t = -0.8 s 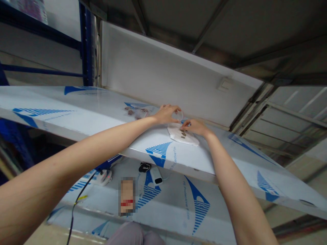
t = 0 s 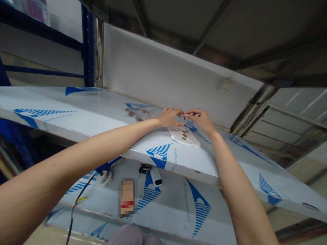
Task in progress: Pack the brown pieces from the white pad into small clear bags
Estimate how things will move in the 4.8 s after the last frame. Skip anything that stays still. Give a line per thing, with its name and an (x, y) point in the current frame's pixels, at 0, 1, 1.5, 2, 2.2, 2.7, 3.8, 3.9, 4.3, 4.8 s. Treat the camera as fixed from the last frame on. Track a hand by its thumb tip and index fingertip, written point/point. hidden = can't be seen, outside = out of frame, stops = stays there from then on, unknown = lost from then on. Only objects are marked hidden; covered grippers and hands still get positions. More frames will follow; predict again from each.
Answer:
small clear plastic bag: (178, 121) (178, 120) (176, 120) (179, 121) (180, 121) (180, 118) (181, 120) (181, 121) (181, 121) (149, 110)
left hand: (182, 125)/(184, 116) (181, 123)/(181, 113) (181, 122)/(181, 113) (180, 106)/(179, 107) (182, 109)/(179, 112) (178, 104)/(178, 108) (184, 109)/(183, 113) (184, 109)/(184, 112) (184, 111)/(184, 113) (158, 88)/(157, 92)
right hand: (185, 114)/(185, 114) (186, 116)/(185, 117) (181, 117)/(181, 117) (186, 113)/(187, 114) (187, 112)/(189, 113) (187, 110)/(188, 106) (185, 111)/(187, 105) (185, 111)/(188, 106) (184, 112)/(191, 107) (196, 135)/(198, 133)

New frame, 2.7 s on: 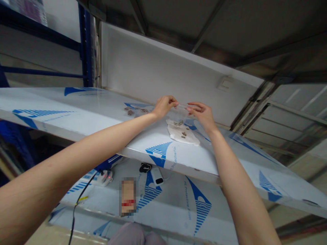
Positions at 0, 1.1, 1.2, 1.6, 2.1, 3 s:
small clear plastic bag: (179, 116) (180, 118) (180, 119) (180, 120) (148, 109) (145, 113)
small clear plastic bag: hidden hidden hidden hidden (205, 136) (182, 118)
left hand: (177, 103)/(177, 106) (183, 107)/(182, 111) (183, 108)/(183, 111) (184, 110)/(183, 112) (157, 87)/(156, 91) (182, 117)/(182, 121)
right hand: (186, 109)/(187, 105) (184, 110)/(187, 103) (184, 110)/(187, 104) (183, 111)/(190, 105) (195, 133)/(198, 131) (181, 114)/(178, 118)

